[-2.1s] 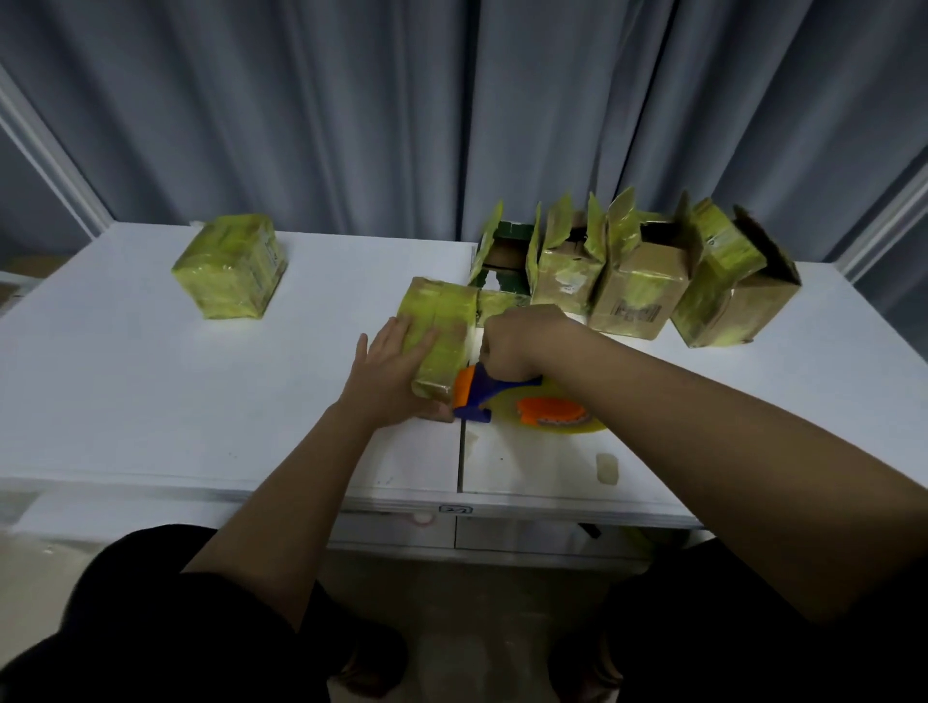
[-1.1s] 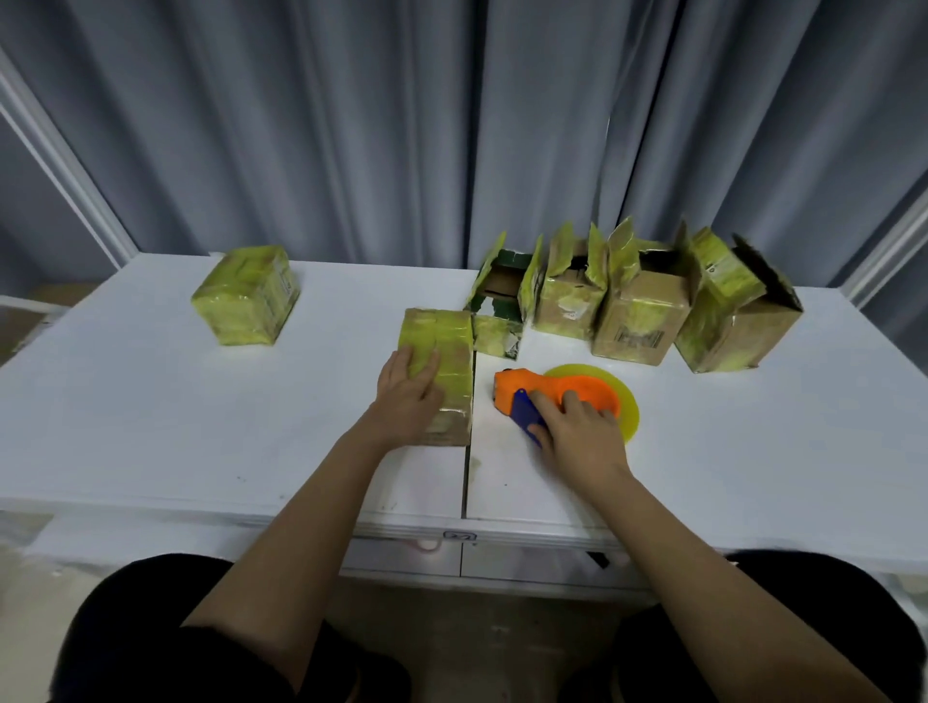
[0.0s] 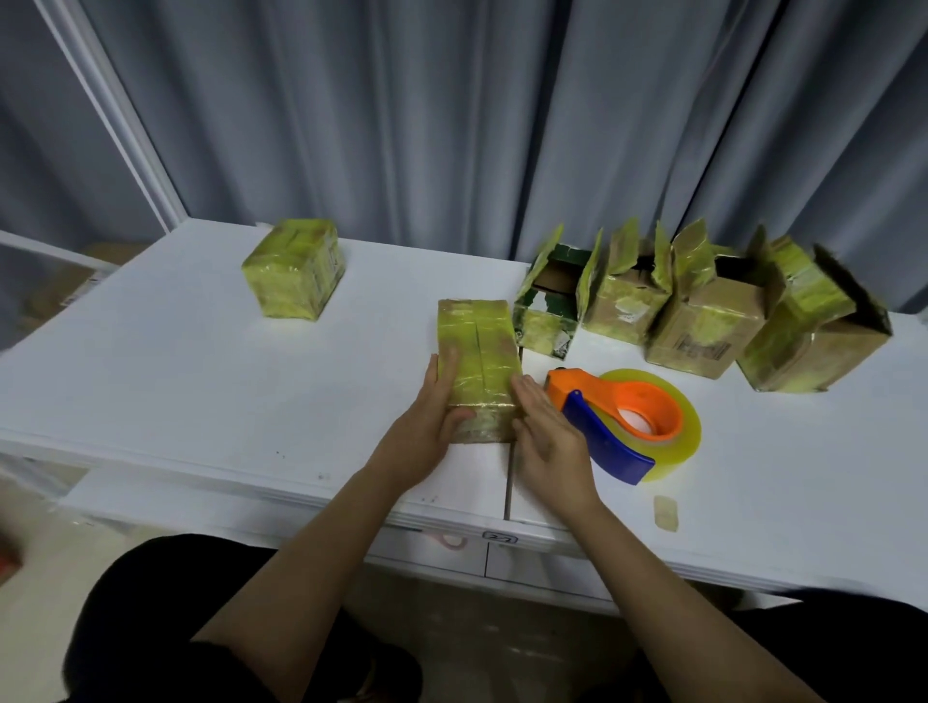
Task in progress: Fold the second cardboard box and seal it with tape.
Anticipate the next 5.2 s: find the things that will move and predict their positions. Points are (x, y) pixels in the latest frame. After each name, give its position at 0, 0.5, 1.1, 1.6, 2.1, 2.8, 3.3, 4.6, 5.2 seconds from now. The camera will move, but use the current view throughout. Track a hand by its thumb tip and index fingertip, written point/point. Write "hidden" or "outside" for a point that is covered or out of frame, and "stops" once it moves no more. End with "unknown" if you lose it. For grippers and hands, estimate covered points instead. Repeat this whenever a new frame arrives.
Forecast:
yellow-taped brown cardboard box: (478, 368) (466, 359) (480, 357) (487, 356) (476, 360) (454, 380) (484, 363) (495, 375) (495, 375)
orange and blue tape dispenser: (624, 422) (624, 422) (624, 422) (624, 422) (624, 422) (624, 422) (630, 404) (617, 421) (610, 415)
left hand: (467, 404)/(454, 346) (417, 386)/(412, 371) (479, 414)/(433, 376) (454, 409)/(425, 356) (442, 389)/(415, 336) (446, 375)/(431, 343) (500, 358)/(503, 339) (539, 359)/(547, 378) (524, 389)/(531, 400)
right hand: (518, 418)/(515, 372) (489, 393)/(476, 375) (486, 396)/(472, 375) (479, 394)/(467, 375) (533, 361)/(509, 336) (523, 391)/(511, 367) (600, 423)/(623, 406) (596, 464)/(616, 390) (597, 456)/(616, 383)

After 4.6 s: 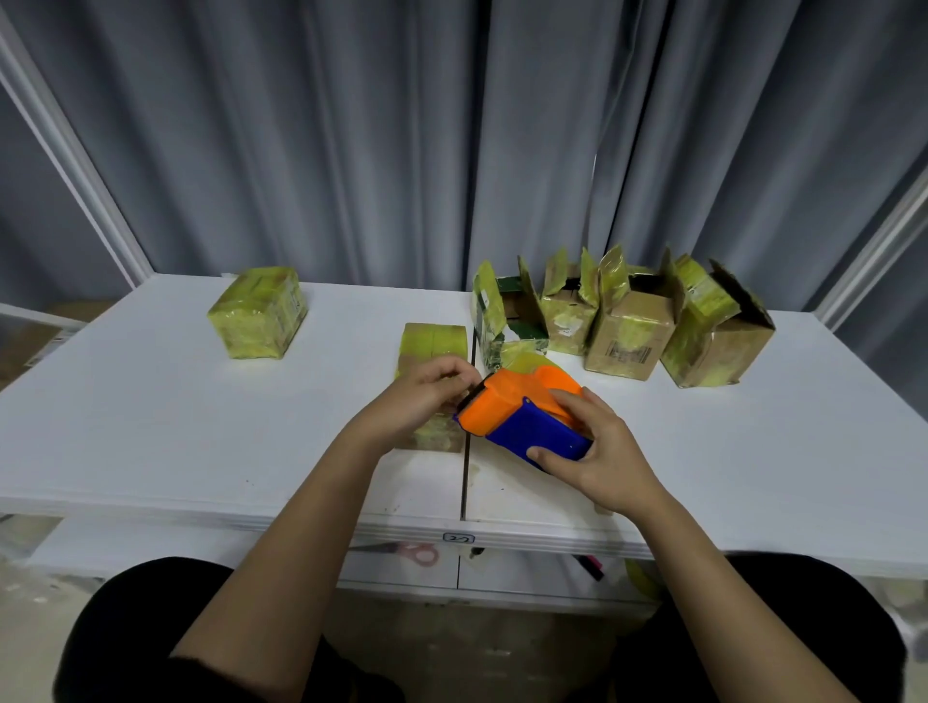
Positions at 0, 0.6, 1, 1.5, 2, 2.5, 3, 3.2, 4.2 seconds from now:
orange and blue tape dispenser: (528, 410) (525, 407) (522, 404) (539, 370) (549, 362) (545, 366) (536, 372) (527, 380) (510, 393)
left hand: (470, 369)/(478, 384) (463, 396)/(469, 405) (443, 334)/(454, 340) (472, 365)/(484, 370) (497, 361)/(515, 363) (485, 366)/(503, 362) (492, 366)/(498, 372) (490, 355)/(491, 367) (451, 348)/(456, 365)
right hand: (523, 453)/(540, 391) (528, 448)/(539, 385) (524, 440)/(531, 388) (538, 416)/(550, 365) (550, 409)/(559, 361) (544, 410)/(553, 366) (538, 414)/(546, 368) (532, 422)/(545, 371) (533, 441)/(522, 371)

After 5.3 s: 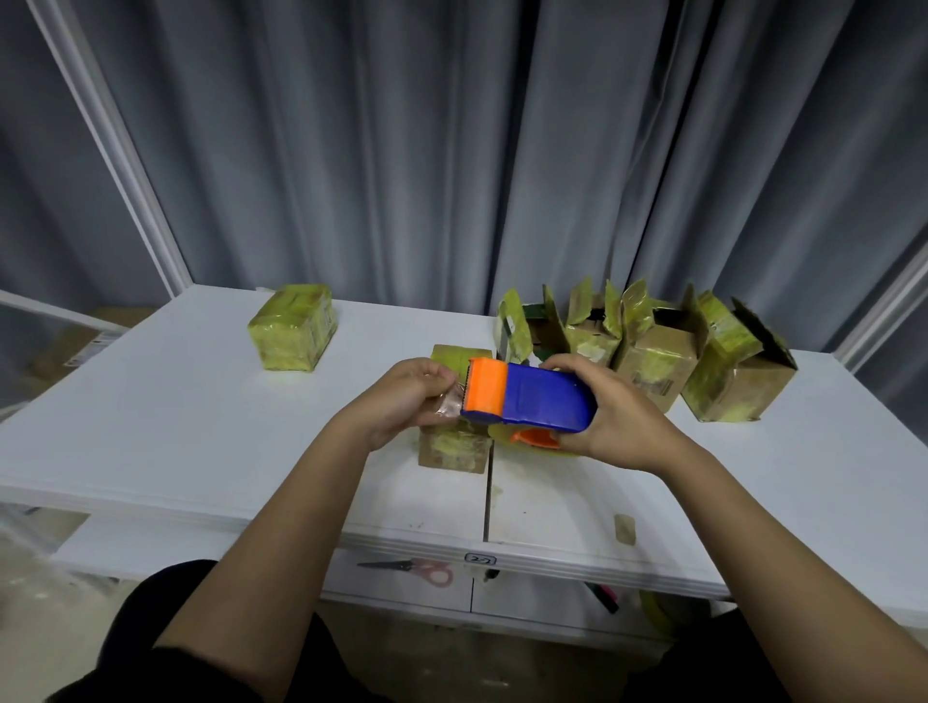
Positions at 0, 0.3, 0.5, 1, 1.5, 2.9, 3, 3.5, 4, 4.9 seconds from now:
orange and blue tape dispenser: (531, 401) (518, 401) (511, 409) (537, 402) (523, 402) (527, 421) (528, 420) (594, 447) (554, 441) (587, 461)
left hand: (452, 375)/(456, 380) (447, 389)/(442, 381) (428, 385)/(424, 373) (396, 383)/(383, 380) (394, 404)/(384, 398) (483, 464)/(453, 380) (481, 460)/(456, 386) (474, 456)/(460, 381) (472, 454)/(463, 381) (459, 445)/(469, 380)
right hand: (534, 443)/(537, 370) (523, 438)/(521, 364) (520, 444)/(508, 363) (553, 416)/(512, 359) (522, 403)/(483, 364) (535, 435)/(497, 377) (534, 434)/(498, 375) (606, 459)/(567, 411) (537, 416)/(514, 405) (604, 482)/(572, 418)

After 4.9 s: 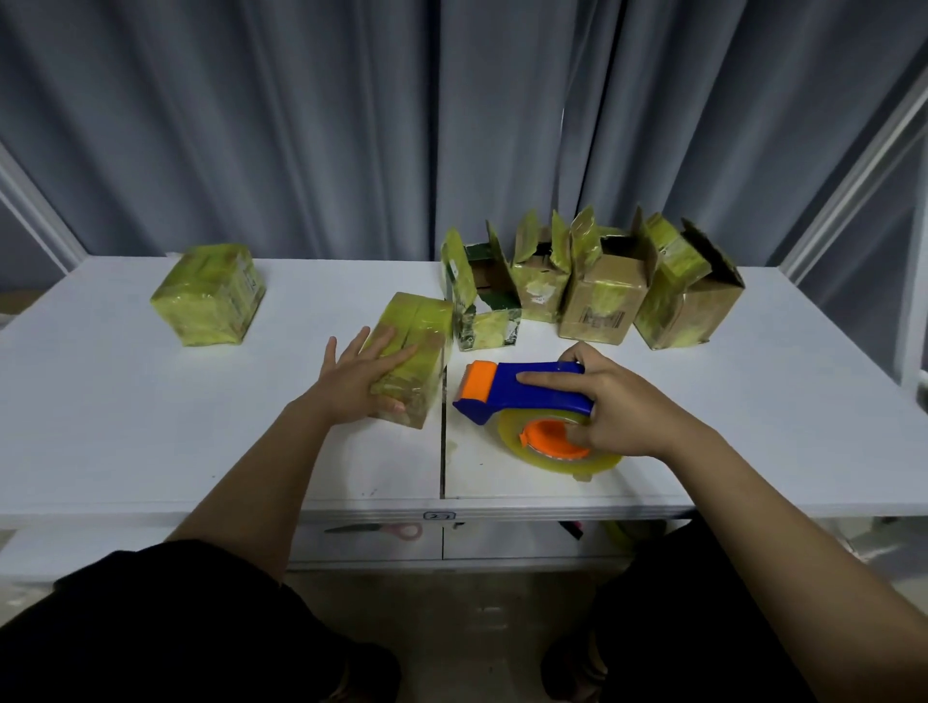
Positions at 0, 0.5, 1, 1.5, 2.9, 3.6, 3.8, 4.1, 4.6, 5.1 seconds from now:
yellow-taped brown cardboard box: (410, 357) (412, 356) (413, 353) (416, 353) (418, 355) (411, 366) (401, 371) stops
orange and blue tape dispenser: (536, 407) (536, 421) (509, 410) (496, 413) (530, 371) (542, 390) (548, 386) stops
left hand: (407, 404)/(410, 335) (409, 402)/(412, 330) (429, 361)/(417, 335) (435, 378)/(408, 334) (432, 379)/(405, 338) (417, 359)/(410, 343) (406, 373)/(404, 351) (367, 395)/(367, 380) (372, 413)/(366, 380) (363, 405)/(356, 370)
right hand: (555, 427)/(518, 365) (534, 424)/(499, 375) (501, 403)/(466, 379) (494, 402)/(463, 378) (510, 388)/(514, 362) (479, 393)/(461, 379) (438, 381)/(434, 378) (443, 394)/(441, 383) (434, 417)/(442, 385) (442, 421)/(432, 387)

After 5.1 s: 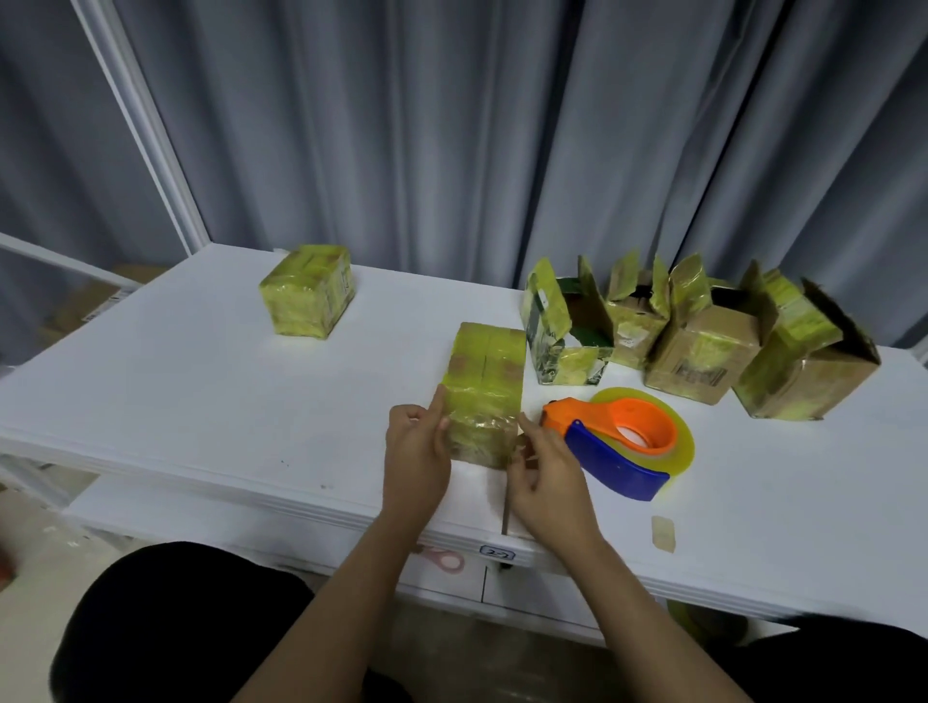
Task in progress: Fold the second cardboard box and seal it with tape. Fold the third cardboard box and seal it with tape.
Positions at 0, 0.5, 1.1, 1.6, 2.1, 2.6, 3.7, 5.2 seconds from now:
yellow-taped brown cardboard box: (484, 393) (485, 388) (487, 390) (489, 380) (459, 367) (358, 299) (340, 289) (340, 289)
orange and blue tape dispenser: (622, 439) (622, 439) (622, 439) (622, 439) (622, 439) (622, 439) (622, 439) (619, 405)
dark green printed cardboard box: (567, 329) (567, 329) (567, 329) (567, 329) (567, 329) (567, 329) (433, 378) (464, 435)
left hand: (440, 418)/(438, 382) (450, 461)/(435, 397) (475, 435)/(434, 383) (510, 453)/(471, 408) (459, 412)/(413, 368) (316, 299)/(304, 282) (393, 363)/(356, 318) (487, 414)/(465, 375)
right hand: (519, 450)/(513, 413) (495, 408)/(471, 383) (495, 407)/(473, 383) (500, 412)/(479, 387) (461, 404)/(444, 374) (376, 324)/(356, 303) (459, 370)/(440, 332) (634, 426)/(639, 408)

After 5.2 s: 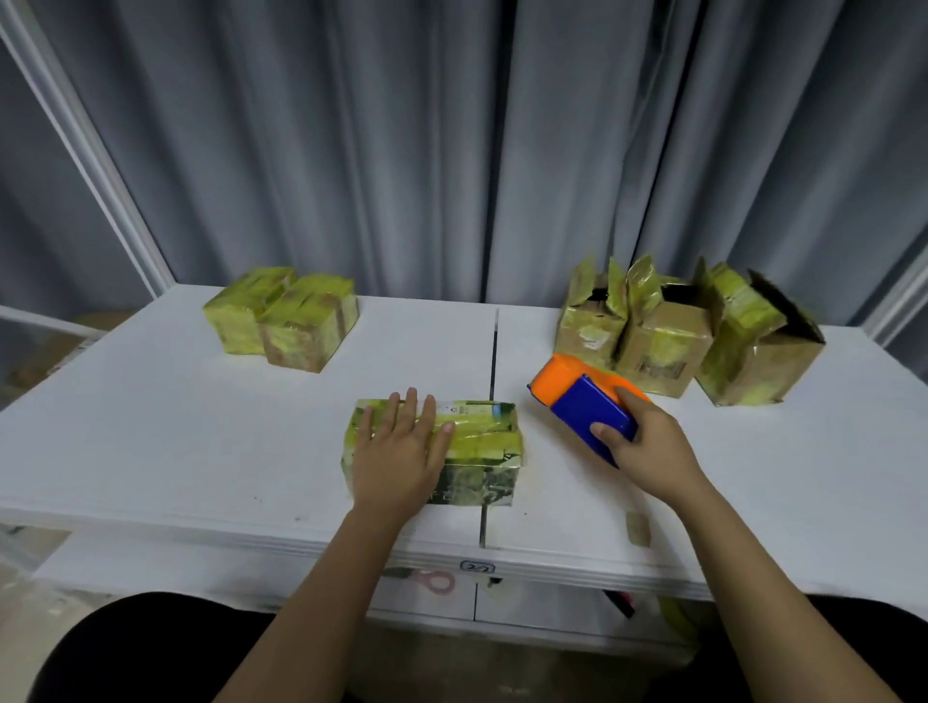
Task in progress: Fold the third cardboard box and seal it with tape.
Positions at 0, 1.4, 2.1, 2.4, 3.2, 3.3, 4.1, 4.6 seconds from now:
orange and blue tape dispenser: (587, 406) (543, 343) (521, 364) (522, 374) (509, 324) (521, 318) (518, 347) (512, 381)
dark green printed cardboard box: (434, 451) (480, 423) stops
left hand: (451, 428)/(431, 392) (437, 296)/(439, 303) (422, 385)/(426, 366) (435, 408)/(429, 381) (426, 261)/(423, 272) (396, 237)/(392, 249) (328, 367)/(332, 366) (332, 387)/(334, 391)
right hand: (597, 425)/(601, 407) (526, 320)/(514, 283) (475, 313)/(490, 316) (474, 326)/(481, 331) (507, 349)/(508, 264) (522, 348)/(523, 262) (511, 340)/(468, 295) (498, 371)/(455, 340)

